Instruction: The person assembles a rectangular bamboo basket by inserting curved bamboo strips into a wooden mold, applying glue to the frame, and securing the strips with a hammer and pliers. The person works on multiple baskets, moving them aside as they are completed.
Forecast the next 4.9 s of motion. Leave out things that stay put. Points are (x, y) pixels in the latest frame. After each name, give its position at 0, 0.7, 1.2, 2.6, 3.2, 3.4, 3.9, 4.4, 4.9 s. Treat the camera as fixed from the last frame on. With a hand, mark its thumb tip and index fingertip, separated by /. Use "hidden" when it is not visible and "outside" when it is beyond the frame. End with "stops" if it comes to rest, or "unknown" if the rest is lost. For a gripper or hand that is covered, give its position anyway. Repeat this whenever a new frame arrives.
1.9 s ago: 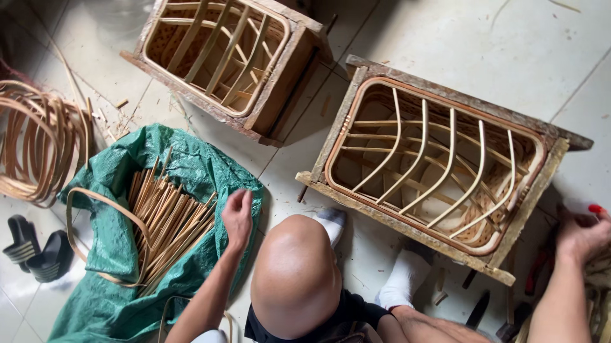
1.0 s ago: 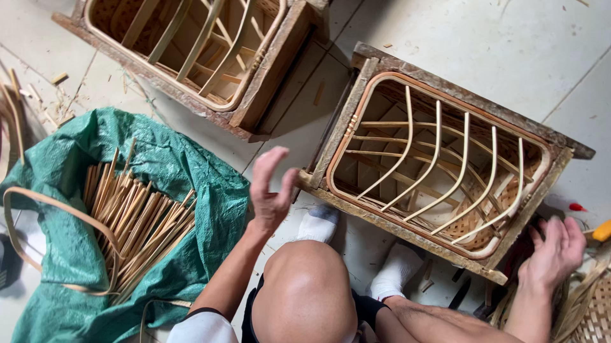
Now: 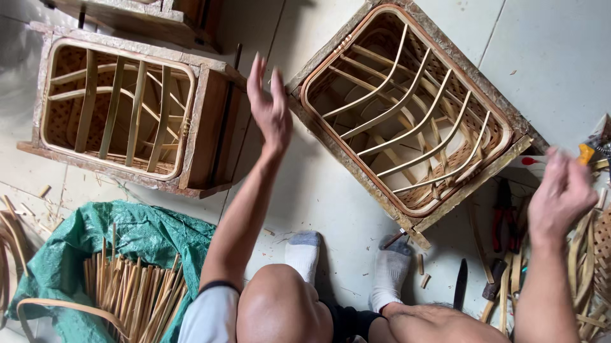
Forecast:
wooden mold with bamboo basket, five thin ribs: (406, 112) (378, 108) (383, 114) (407, 127) (422, 120) (415, 115) (386, 107) (378, 110) (369, 108)
reddish wooden mold with bamboo basket, four wide ribs: (122, 110) (122, 110) (122, 110) (99, 88) (81, 8) (80, 2) stops
left hand: (276, 76)/(255, 59) (312, 128)/(302, 101) (307, 155)/(304, 136) (138, 141)/(102, 159) (95, 8)/(68, 36) (199, 85)/(184, 76) (260, 142)/(258, 145) (272, 195)/(260, 179) (309, 187)/(302, 166)
right hand: (561, 157)/(549, 156) (478, 194)/(473, 211) (480, 205)/(476, 201) (490, 207)/(494, 197) (502, 208)/(506, 201) (501, 201)/(506, 218) (483, 191)/(487, 186) (479, 200)/(473, 189) (432, 212)/(438, 191)

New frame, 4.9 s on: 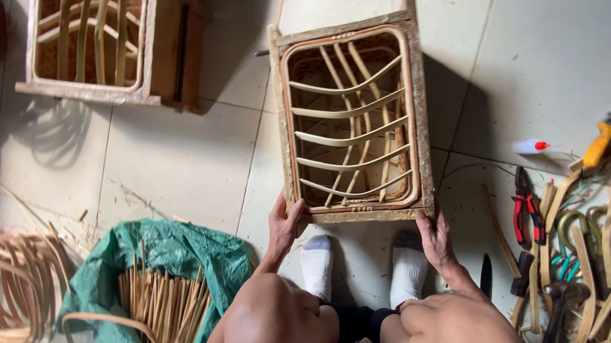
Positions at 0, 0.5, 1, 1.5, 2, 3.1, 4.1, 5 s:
wooden mold with bamboo basket, five thin ribs: (350, 122) (331, 131) (261, 145) (265, 123) (268, 118) (281, 123) (248, 117) (148, 173)
left hand: (301, 203)/(293, 183) (271, 200)/(285, 190) (174, 210)/(173, 198) (266, 205)/(265, 192) (263, 196)/(264, 187) (260, 201)/(265, 192) (264, 197)/(256, 186) (87, 185)/(129, 191)
right hand: (424, 216)/(429, 195) (410, 217)/(416, 192) (346, 251)/(341, 221) (364, 311)/(348, 288) outside/(339, 321) outside/(336, 316) (376, 25)/(384, 9) (272, 225)/(271, 182)

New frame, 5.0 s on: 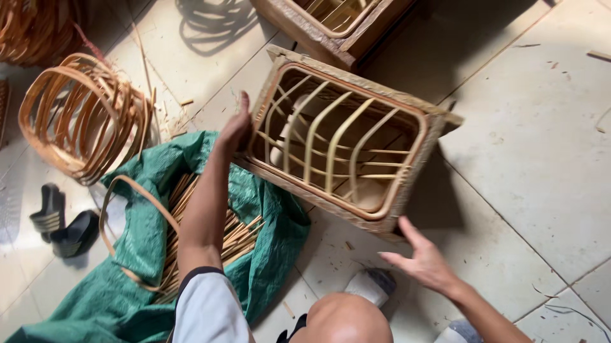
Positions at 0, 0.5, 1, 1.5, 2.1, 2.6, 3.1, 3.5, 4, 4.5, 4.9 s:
wooden mold with bamboo basket, five thin ribs: (339, 143) (318, 134) (311, 121) (308, 99) (296, 84) (247, 75) stops
left hand: (241, 95)/(253, 119) (328, 118)/(324, 99) (393, 187)/(388, 186) (352, 194)/(349, 190) (328, 168)/(322, 166) (403, 285)/(419, 261) (413, 287)/(421, 269) (424, 289)/(435, 271) (427, 133)/(432, 108) (444, 51)/(429, 31) (427, 56)/(407, 34)
right hand: (385, 256)/(403, 217) (363, 252)/(376, 221) (439, 280)/(442, 265) (445, 294)/(452, 286) (447, 297)/(449, 290) (451, 293)/(454, 287) (435, 303)/(436, 295) (458, 291)/(460, 283) (583, 172)/(596, 150) (593, 25)/outside outside

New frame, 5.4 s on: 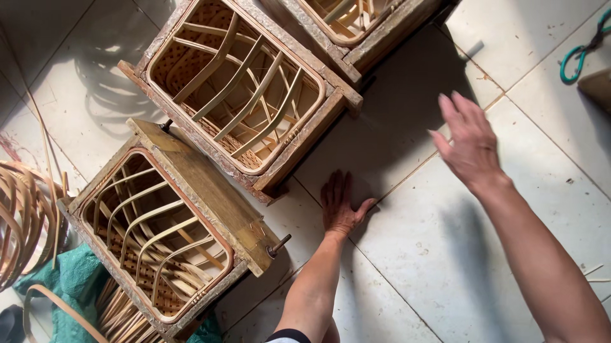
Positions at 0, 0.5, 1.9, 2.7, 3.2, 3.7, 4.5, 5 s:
pale wooden mold with bamboo basket, four wide ribs: (358, 21) outside (425, 19) (483, 134) (490, 141) (492, 132) (490, 172) (536, 232)
left hand: (374, 201)/(348, 173) (365, 212)/(340, 183) (356, 222)/(331, 195) (373, 219)/(347, 194) (401, 193)/(377, 171) (399, 183)/(379, 168) (393, 179)/(372, 165) (414, 213)/(410, 185)
right hand: (434, 135)/(445, 99) (388, 78)/(366, 36) (433, 101)/(427, 66) (415, 238)/(432, 206) (515, 208)/(544, 203) (508, 193)/(524, 194) (490, 241)/(517, 231) outside

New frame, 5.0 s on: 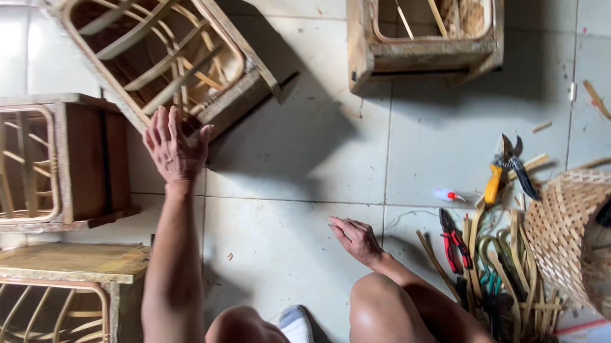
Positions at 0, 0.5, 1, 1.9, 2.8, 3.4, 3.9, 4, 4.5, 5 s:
pale wooden mold with bamboo basket, four wide ribs: (158, 52) (232, 56) (232, 56) (232, 56) hidden hidden hidden hidden hidden hidden
wooden mold with bottomless woven basket: (430, 29) (430, 29) (433, 56) (398, 109) (347, 199) (346, 210) (343, 203) (341, 206) (341, 209) (323, 197)
small glue bottle with red cap: (444, 194) (444, 194) (444, 194) (444, 194) (439, 204) (445, 191) (450, 179) stops
black-bladed knife: hidden (443, 304) (443, 304) (443, 304) (443, 304) (443, 304) (443, 304) (443, 304) (439, 341) (437, 297)
left hand: (204, 125)/(169, 109) (247, 173)/(229, 141) (404, 149)/(408, 106) (371, 187)/(369, 171) (330, 287)/(326, 274) (298, 284)/(277, 269) (291, 265)/(277, 241) (290, 266)/(278, 240) (289, 266)/(277, 242) (278, 256)/(270, 239)
right hand: (333, 227)/(331, 218) (339, 273)/(336, 265) (393, 275)/(390, 265) (434, 254)/(461, 235) (439, 212)/(443, 202) (453, 170)/(452, 166) (459, 267)/(465, 255) (445, 295)/(458, 280) outside (439, 309)/(452, 306)

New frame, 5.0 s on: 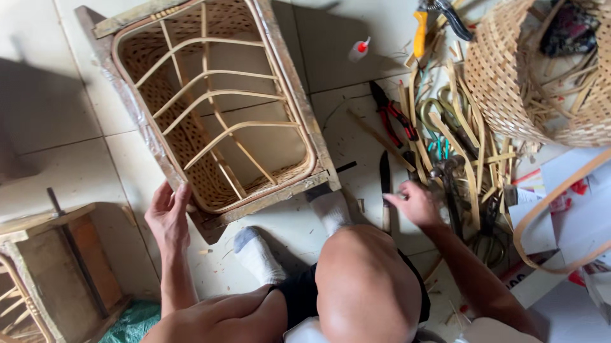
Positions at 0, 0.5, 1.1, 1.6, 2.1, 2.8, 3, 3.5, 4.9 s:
wooden mold with bottomless woven basket: (212, 107) (206, 104) (226, 118) (226, 100) (207, 91) (211, 103) (213, 101) (209, 106) (218, 96)
dark metal hammer: (448, 186) (446, 174) (454, 174) (322, 130) (165, 123) (89, 25) (92, 1) outside (324, 74)
left hand: (185, 187)/(174, 174) (182, 188)/(169, 177) (192, 202)/(180, 183) (184, 208)/(180, 190) (177, 206)/(171, 191) (234, 221)/(207, 199) (234, 219)/(211, 199) (234, 217)/(211, 203) (189, 192)/(174, 168)
right hand: (389, 199)/(402, 192) (438, 177)/(438, 175) (443, 192)/(451, 192) (323, 163)/(312, 142) (157, 145)/(136, 127) (91, 46)/(103, 45) (97, 26)/(120, 35) outside/(180, 9) (326, 101)/(315, 77)

